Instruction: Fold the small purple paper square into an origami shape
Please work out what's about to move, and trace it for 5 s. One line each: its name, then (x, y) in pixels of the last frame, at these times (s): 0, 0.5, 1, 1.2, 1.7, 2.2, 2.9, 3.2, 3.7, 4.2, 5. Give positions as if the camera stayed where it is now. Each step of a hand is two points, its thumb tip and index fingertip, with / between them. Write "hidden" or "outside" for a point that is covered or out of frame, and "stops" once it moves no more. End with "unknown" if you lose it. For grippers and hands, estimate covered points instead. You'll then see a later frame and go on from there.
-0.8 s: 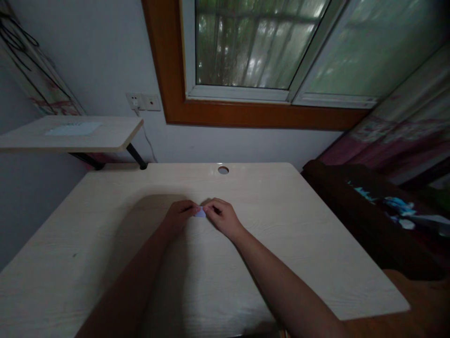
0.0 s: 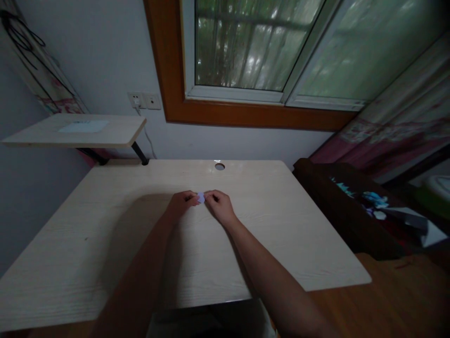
small purple origami paper: (200, 197) (198, 216) (197, 217) (197, 219) (200, 217) (201, 220) (203, 209) (203, 200) (200, 196) (200, 200) (202, 194)
left hand: (198, 198)/(198, 202) (195, 215)/(195, 221) (199, 221)/(198, 226) (199, 222)/(197, 228) (197, 217)/(196, 226) (198, 220)/(199, 227) (200, 210)/(200, 216) (202, 200)/(202, 203) (197, 195)/(198, 199) stops
right hand: (206, 196)/(204, 198) (204, 217)/(201, 219) (204, 219)/(202, 221) (204, 219)/(202, 223) (206, 217)/(204, 222) (203, 217)/(202, 217) (204, 205)/(203, 208) (205, 196)/(204, 198) (205, 195)/(203, 197) (203, 197)/(202, 200) (208, 195)/(206, 195)

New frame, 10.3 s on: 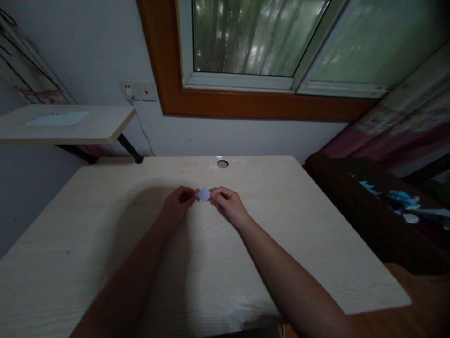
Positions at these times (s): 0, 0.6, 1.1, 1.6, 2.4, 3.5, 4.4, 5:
left hand: (197, 197)/(194, 194) (195, 195)/(198, 194) (195, 193)/(197, 194) (194, 194)/(193, 196) (193, 195)/(192, 197) (192, 195)/(187, 198) (190, 191)/(191, 197) (200, 202)/(198, 193)

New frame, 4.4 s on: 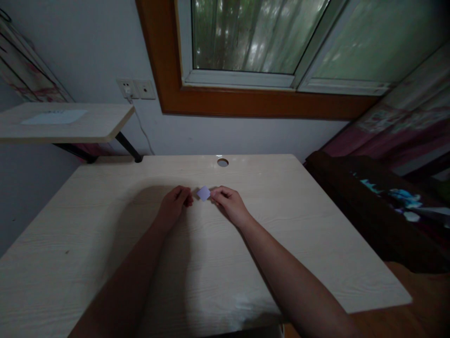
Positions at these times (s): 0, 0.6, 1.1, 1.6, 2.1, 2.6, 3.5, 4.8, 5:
left hand: (190, 190)/(191, 196) (200, 201)/(198, 192) (197, 197)/(196, 188) (197, 198)/(198, 189) (197, 199)/(199, 190) (201, 203)/(201, 199) stops
right hand: (212, 194)/(211, 196) (208, 198)/(207, 199) (209, 198)/(208, 197) (207, 200)/(209, 196) (206, 203)/(205, 202) (208, 201)/(206, 198) stops

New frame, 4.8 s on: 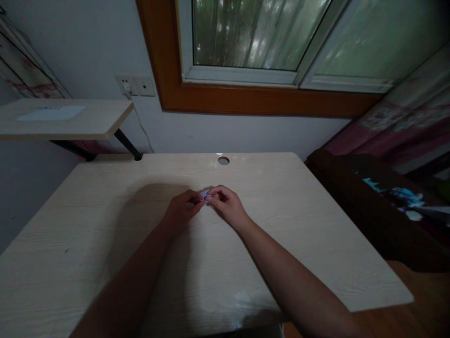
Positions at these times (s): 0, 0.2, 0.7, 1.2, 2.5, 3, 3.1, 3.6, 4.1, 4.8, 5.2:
left hand: (203, 204)/(200, 200) (202, 203)/(200, 200) (203, 204)/(201, 196) (202, 202)/(200, 197) (203, 203)/(200, 196) (203, 204)/(200, 188) stops

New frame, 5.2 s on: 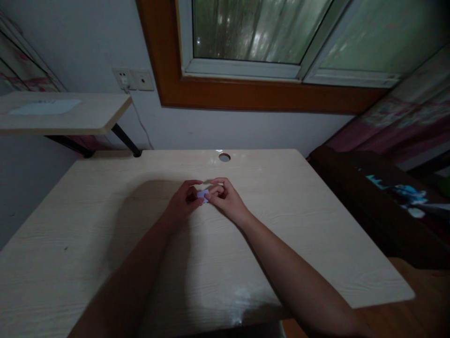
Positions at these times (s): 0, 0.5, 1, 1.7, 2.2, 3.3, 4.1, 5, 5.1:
left hand: (203, 201)/(201, 184) (202, 201)/(203, 185) (203, 200)/(202, 185) (204, 200)/(202, 184) (203, 200)/(201, 184) (201, 197)/(199, 182) (204, 197)/(202, 200) (203, 197)/(199, 202) (203, 198)/(199, 202)

